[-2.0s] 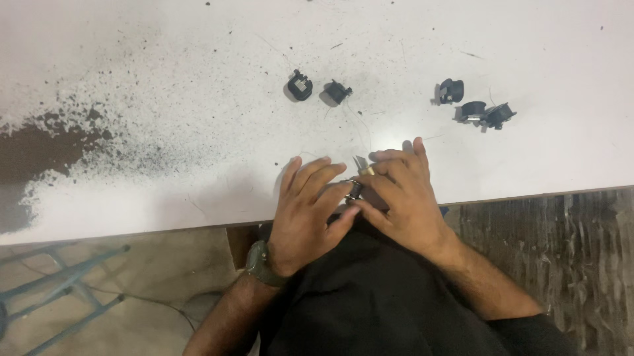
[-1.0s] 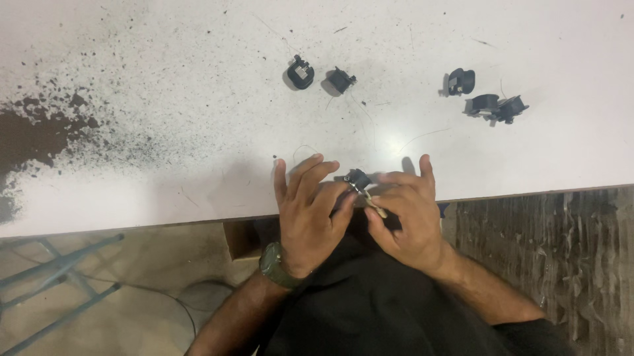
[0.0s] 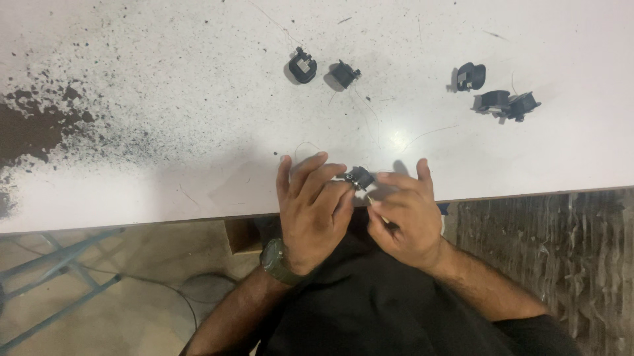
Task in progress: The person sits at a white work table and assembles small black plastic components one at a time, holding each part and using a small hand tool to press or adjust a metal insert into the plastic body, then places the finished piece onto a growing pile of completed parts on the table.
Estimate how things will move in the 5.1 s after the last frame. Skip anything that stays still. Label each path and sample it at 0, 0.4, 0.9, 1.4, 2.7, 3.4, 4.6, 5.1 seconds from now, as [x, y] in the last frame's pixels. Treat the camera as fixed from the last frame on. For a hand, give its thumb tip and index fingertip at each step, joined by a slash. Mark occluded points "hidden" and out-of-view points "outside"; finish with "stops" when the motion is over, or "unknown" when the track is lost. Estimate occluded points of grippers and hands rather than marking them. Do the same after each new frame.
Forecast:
small blade with yellow taped handle: [376, 208] [399, 201] [434, 200] [419, 222] [472, 210] [468, 209] [613, 111] [471, 149]
black plastic bobbin: [360, 178] [396, 185] [391, 212] [403, 248] [474, 251] [465, 251] outside outside
black plastic bobbin: [344, 74] [344, 74] [344, 74] [344, 74] [344, 74] [344, 74] [361, 54] [373, 158]
black plastic bobbin: [302, 66] [302, 66] [302, 66] [302, 66] [302, 66] [302, 66] [318, 31] outside
left hand: [349, 193]/[345, 191] [383, 196]/[384, 193] [377, 212]/[369, 199] [391, 233]/[389, 231] [421, 244]/[426, 246] [424, 240]/[414, 240] [419, 54]/[363, 65] [393, 165]/[427, 115]
right hand: [372, 208]/[377, 208] [402, 211]/[404, 209] [422, 226]/[427, 217] [399, 252]/[417, 238] [436, 247]/[458, 226] [442, 245]/[464, 226] [599, 117]/[626, 108] [468, 185]/[461, 167]

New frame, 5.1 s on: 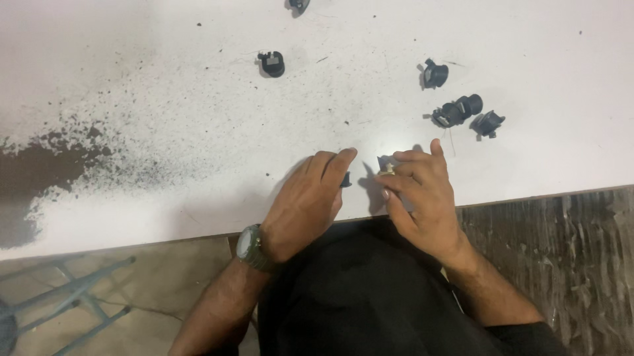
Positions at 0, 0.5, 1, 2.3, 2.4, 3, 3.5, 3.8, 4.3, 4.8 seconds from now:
small blade with yellow taped handle: [387, 167] [380, 170] [416, 178] [429, 221] [428, 220] [443, 222] [448, 223] [451, 223] [444, 221] [444, 219]
black plastic bobbin: [344, 179] [374, 186] [400, 192] [417, 193] [416, 192] [430, 194] [439, 194] [441, 193] [432, 189] [434, 189]
left hand: [336, 182]/[350, 148] [358, 210]/[369, 178] [371, 221]/[373, 211] [402, 209]/[401, 207] [403, 210]/[404, 207] [411, 207]/[410, 206] [425, 211]/[425, 208] [418, 205]/[416, 202] [418, 207]/[413, 201] [417, 206]/[417, 205]
right hand: [391, 192]/[381, 180] [370, 206]/[375, 181] [399, 207]/[410, 188] [418, 218]/[426, 211] [419, 217]/[425, 211] [432, 217]/[438, 213] [436, 219]/[443, 214] [440, 219]/[446, 214] [434, 217]/[443, 214] [434, 213]/[442, 209]

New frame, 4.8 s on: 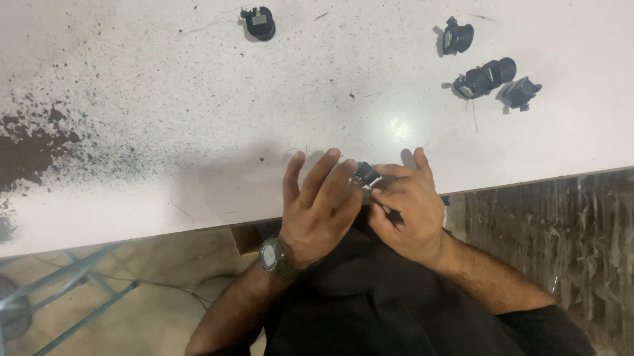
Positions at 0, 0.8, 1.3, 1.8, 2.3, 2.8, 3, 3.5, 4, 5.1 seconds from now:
small blade with yellow taped handle: [383, 206] [379, 194] [377, 188] [374, 181] [372, 175] [377, 171] [385, 189] [365, 210] [407, 142] [353, 151]
black plastic bobbin: [367, 175] [372, 176] [352, 180] [328, 183] [347, 198] [355, 194] [352, 194] [333, 188] [361, 117] [368, 62]
black plastic bobbin: [260, 23] [260, 23] [260, 23] [260, 23] [260, 23] [260, 23] [260, 23] [260, 23] [260, 23] [322, 172]
left hand: [356, 192]/[352, 192] [359, 187]/[358, 183] [339, 186]/[341, 183] [316, 191]/[312, 177] [334, 207]/[329, 202] [339, 198]/[331, 196] [345, 197]/[335, 199] [334, 194]/[326, 192] [270, 124]/[248, 104] [312, 193]/[309, 186]
right hand: [375, 198]/[380, 195] [379, 200]/[381, 200] [366, 202]/[360, 198] [338, 197]/[342, 172] [351, 204]/[358, 185] [363, 199]/[369, 178] [374, 206]/[377, 201] [357, 203]/[359, 198] [399, 141]/[408, 131] [332, 191]/[339, 165]

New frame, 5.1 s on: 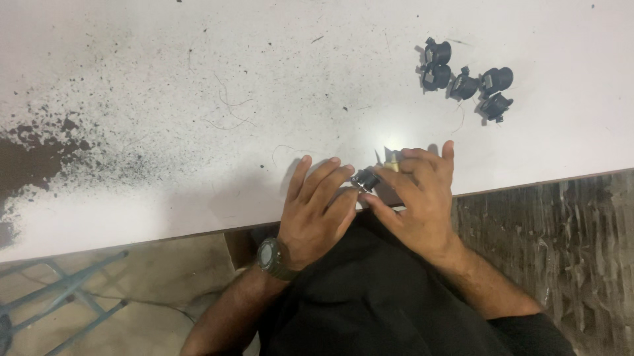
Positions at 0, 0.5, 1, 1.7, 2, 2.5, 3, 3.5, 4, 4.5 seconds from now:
small blade with yellow taped handle: [391, 161] [386, 208] [382, 212] [387, 190] [371, 158] [364, 169] [367, 169] [372, 212] [431, 152] [413, 142]
black plastic bobbin: [366, 180] [367, 180] [366, 184] [363, 174] [358, 175] [349, 184] [354, 184] [358, 187] [406, 129] [438, 103]
left hand: [354, 200]/[354, 193] [355, 196]/[353, 200] [352, 193]/[349, 189] [345, 194]/[347, 172] [334, 173]/[336, 165] [328, 195]/[329, 188] [337, 193]/[333, 191] [346, 197]/[337, 196] [312, 112]/[290, 88] [303, 36]/[312, 31]
right hand: [370, 199]/[380, 173] [378, 205]/[381, 197] [373, 208]/[376, 203] [382, 195]/[376, 193] [357, 189]/[361, 164] [349, 195]/[353, 175] [354, 198]/[358, 172] [364, 208]/[370, 202] [418, 156]/[428, 147] [414, 156]/[408, 148]

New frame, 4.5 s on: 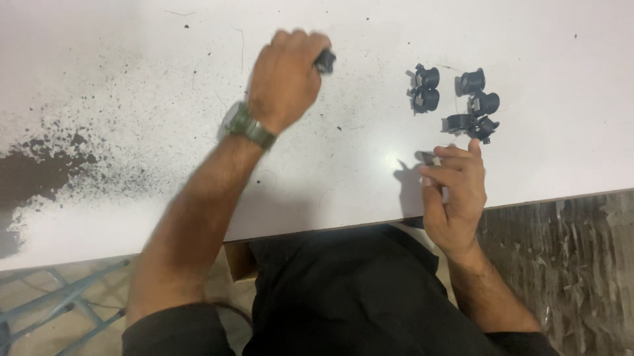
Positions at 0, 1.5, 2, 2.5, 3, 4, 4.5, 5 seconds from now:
small blade with yellow taped handle: [429, 162] [374, 226] [376, 227] hidden hidden [376, 181] [388, 222] [421, 181]
black plastic bobbin: [324, 61] [351, 196] [351, 195] [352, 193] [349, 194] [349, 199] [359, 197] [402, 163]
left hand: [319, 54]/[328, 50] [341, 210]/[340, 209] [339, 207]/[336, 203] [338, 211]/[332, 206] [331, 201]/[329, 197] [333, 206]/[324, 203] [347, 212]/[338, 208] [353, 206]/[348, 199]
right hand: [430, 176]/[425, 169] [359, 219]/[360, 210] [362, 221]/[363, 215] [365, 215]/[357, 213] [352, 206]/[359, 186] [357, 214]/[362, 191] [370, 220]/[374, 213] [407, 181]/[415, 169]

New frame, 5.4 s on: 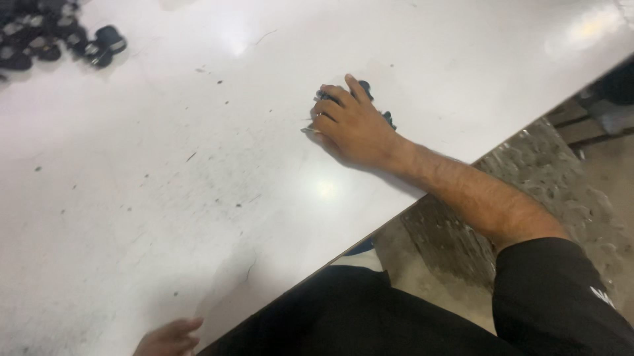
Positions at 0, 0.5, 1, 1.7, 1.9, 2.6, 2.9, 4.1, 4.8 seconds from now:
small blade with yellow taped handle: [311, 130] [400, 143] [375, 111] [375, 111] [375, 111] [375, 111] [375, 111] [375, 111] [367, 102]
bunch of black plastic bobbins: [89, 42] [89, 42] hidden hidden hidden [94, 3] [120, 27] [202, 155] [202, 155]
bunch of black plastic bobbins: [25, 30] [25, 30] [25, 30] [25, 30] [25, 30] [25, 30] [25, 30] [128, 109] [151, 138]
black plastic bobbin: hidden hidden hidden hidden hidden hidden hidden [212, 222] [273, 227]
left hand: [200, 318]/[201, 311] outside/[111, 354] outside [226, 347]/[198, 335] outside [163, 35]/outside outside [169, 105]/[156, 80] [223, 220]/[194, 218]
right hand: [310, 136]/[316, 126] [391, 150]/[396, 143] [367, 281]/[367, 262] [328, 234]/[328, 236] [323, 239]/[319, 233] [348, 217]/[343, 197] [352, 203]/[345, 187] [365, 196]/[356, 194] [374, 105]/[371, 88]

